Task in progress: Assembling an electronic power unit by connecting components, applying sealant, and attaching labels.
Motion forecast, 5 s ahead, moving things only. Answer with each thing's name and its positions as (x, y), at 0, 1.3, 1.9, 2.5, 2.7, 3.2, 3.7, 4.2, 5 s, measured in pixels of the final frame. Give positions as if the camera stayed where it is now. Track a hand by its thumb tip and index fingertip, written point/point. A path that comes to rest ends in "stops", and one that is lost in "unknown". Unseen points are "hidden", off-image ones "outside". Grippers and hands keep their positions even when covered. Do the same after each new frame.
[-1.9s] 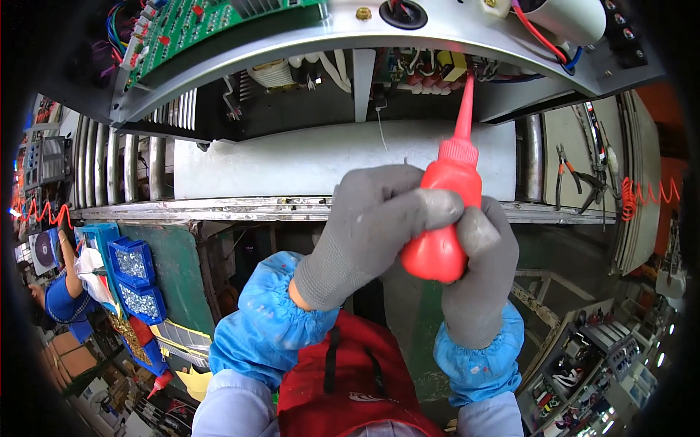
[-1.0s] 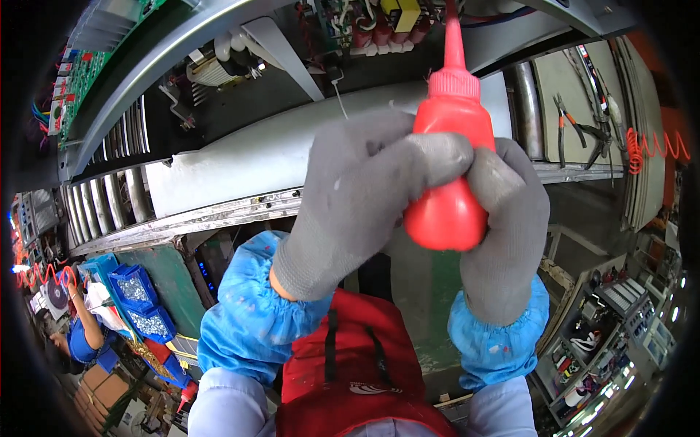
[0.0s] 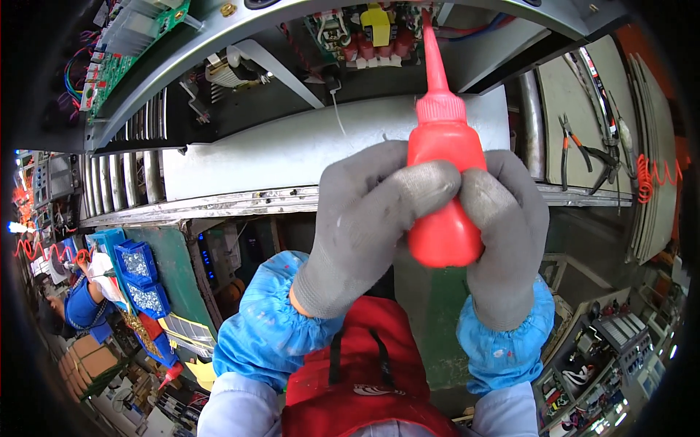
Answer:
red squeeze bottle: (444, 173) (445, 146) (450, 143) (458, 143) (464, 143) (499, 193) (549, 205) (565, 88) hidden
left hand: (447, 167)/(446, 174) (436, 145)/(446, 147) (436, 141)/(450, 142) (436, 147)/(451, 140) (441, 141)/(453, 140) (458, 216)/(446, 189) (466, 247)/(464, 243) (419, 230)/(414, 223) (425, 200)/(413, 194)
right hand: (469, 175)/(459, 186) (474, 145)/(463, 147) (473, 145)/(468, 146) (469, 149)/(469, 151) (471, 144)/(476, 150) (476, 209)/(481, 201) (539, 216)/(524, 191) (556, 91)/(567, 102) (544, 156)/(557, 136)

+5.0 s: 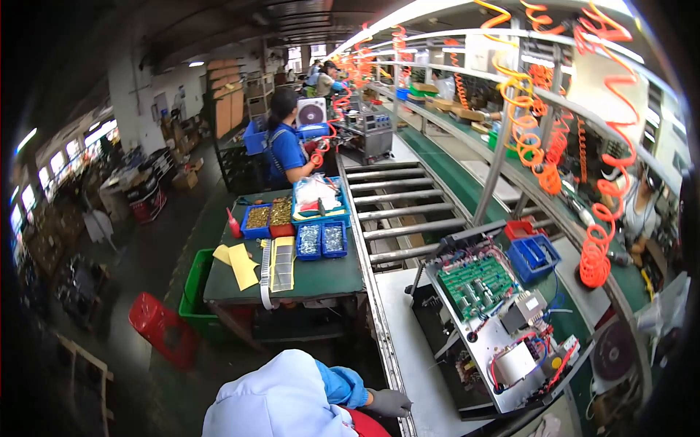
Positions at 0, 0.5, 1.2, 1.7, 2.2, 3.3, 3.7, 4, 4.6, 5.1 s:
orange-and-black cutting pliers: hidden hidden (411, 368) (435, 361) (436, 366) (472, 344) (491, 325) (498, 317) (536, 334) (544, 336)
white cable tie tails: (544, 307) (544, 307) (544, 307) (544, 307) (544, 307) (544, 307) (528, 291) (522, 304) (563, 303) (570, 319)
left hand: (407, 415)/(405, 412) (405, 386)/(401, 388) (393, 346)/(396, 351) (414, 370)/(413, 376) (424, 374)/(423, 372) (488, 327)/(493, 324) (518, 286)/(526, 283) (519, 300)/(521, 297) (554, 301)/(560, 298) (563, 312)/(564, 311)
right hand: outside (444, 427)/(463, 419) (412, 386)/(408, 364) (436, 379)/(425, 359) (438, 378)/(429, 362) (450, 356)/(483, 350) (470, 340)/(505, 336) (477, 327)/(506, 329) (509, 354)/(545, 349) (526, 351)/(554, 347)

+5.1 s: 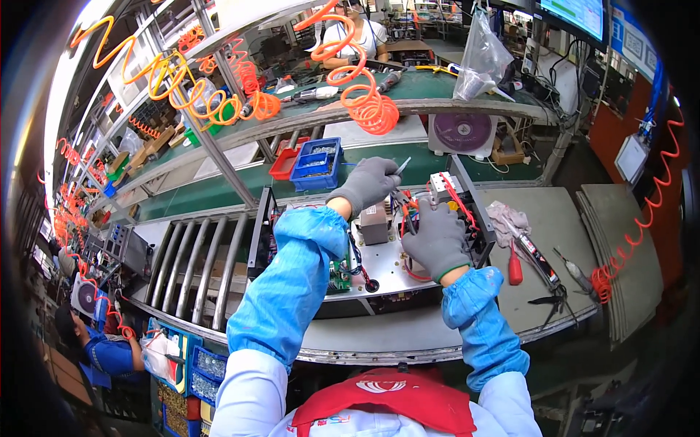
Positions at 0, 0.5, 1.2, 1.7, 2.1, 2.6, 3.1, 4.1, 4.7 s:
orange-and-black cutting pliers: (410, 213) (424, 215) (341, 347) (313, 318) (308, 303) (307, 290) hidden hidden (367, 355)
white cable tie tails: (402, 166) (354, 253) (309, 329) (310, 301) (316, 309) (318, 312) (316, 316) hidden hidden
left hand: (396, 178)/(395, 175) (399, 206)/(393, 207) (322, 332)/(327, 332) (321, 302)/(323, 296) (325, 311)/(321, 305) (323, 317)/(322, 312) (319, 321)/(319, 315) (326, 284)/(324, 274) (299, 353)/(295, 342)
right hand: (412, 235)/(425, 202) (431, 231)/(430, 200) (355, 364)/(356, 354) (332, 320)/(326, 312) (320, 302)/(319, 296) (316, 289)/(320, 284) (319, 288)/(318, 279) (372, 277)/(370, 260) (376, 369)/(376, 348)

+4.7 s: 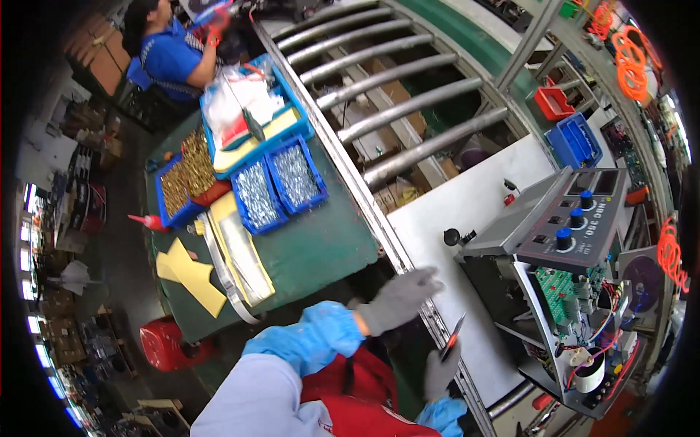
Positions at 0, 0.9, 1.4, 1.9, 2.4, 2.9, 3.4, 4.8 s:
orange-and-black cutting pliers: (451, 341) (498, 412) (516, 402) (517, 404) (518, 406) (520, 409) (520, 409) hidden
open electronic power unit: (558, 290) (558, 290) (566, 295) (539, 268) (555, 249) (515, 230) (570, 285) (567, 287)
left hand: (429, 292)/(442, 280) (520, 215)/(518, 196) (558, 229)/(538, 222) (550, 219)/(537, 197) (581, 164)/(580, 151) (572, 87)/(565, 90) (649, 277)/(644, 250) (614, 348)/(616, 339)
right hand: (436, 353)/(455, 337) (488, 410)/(490, 411) (506, 404)/(512, 408) (550, 317)/(552, 316) (543, 221)/(540, 214) (499, 374)/(504, 364) (507, 429)/(503, 432) unknown

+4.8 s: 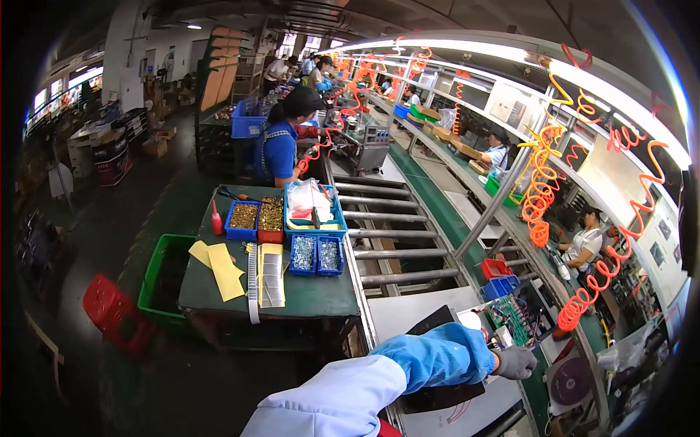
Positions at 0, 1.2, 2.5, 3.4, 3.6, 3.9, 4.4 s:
open electronic power unit: (481, 355) (479, 336) stops
caulking gun with sealant cartridge: hidden (521, 380) (534, 368) (534, 370) (534, 373) (534, 376) (532, 379)
left hand: (526, 373)/(528, 371) (539, 347)/(536, 350) (553, 339)/(546, 346) (552, 343)/(545, 349) (554, 345)/(546, 352) (557, 351)/(547, 356) (556, 356)/(546, 361)
right hand: outside outside/(498, 425) (493, 416)/(507, 409) (490, 418)/(503, 417) (488, 419)/(501, 420) (484, 422)/(499, 422) (480, 423)/(495, 423)

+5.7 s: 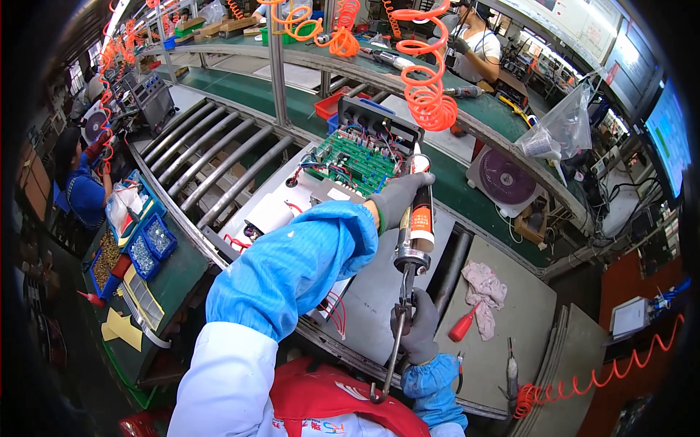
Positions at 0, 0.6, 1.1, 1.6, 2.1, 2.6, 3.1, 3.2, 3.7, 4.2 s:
caulking gun with sealant cartridge: (416, 224) (420, 227) (413, 219) (408, 214) (406, 213) (409, 219) (413, 223) (414, 225) (416, 229) (413, 230)
left hand: (432, 179)/(424, 188) (432, 184)/(421, 192) (422, 178)/(412, 185) (416, 175)/(409, 183) (416, 174)/(410, 182) (421, 180)/(414, 189) (426, 185)/(419, 193) (430, 188)/(421, 193) (432, 190)/(425, 197) (430, 191)/(421, 199)
right hand: (386, 309)/(406, 297) (397, 314)/(411, 296) (402, 301)/(412, 281) (397, 296)/(410, 278) (392, 298)/(408, 284) (389, 304)/(408, 292) (393, 307)/(409, 297) stops

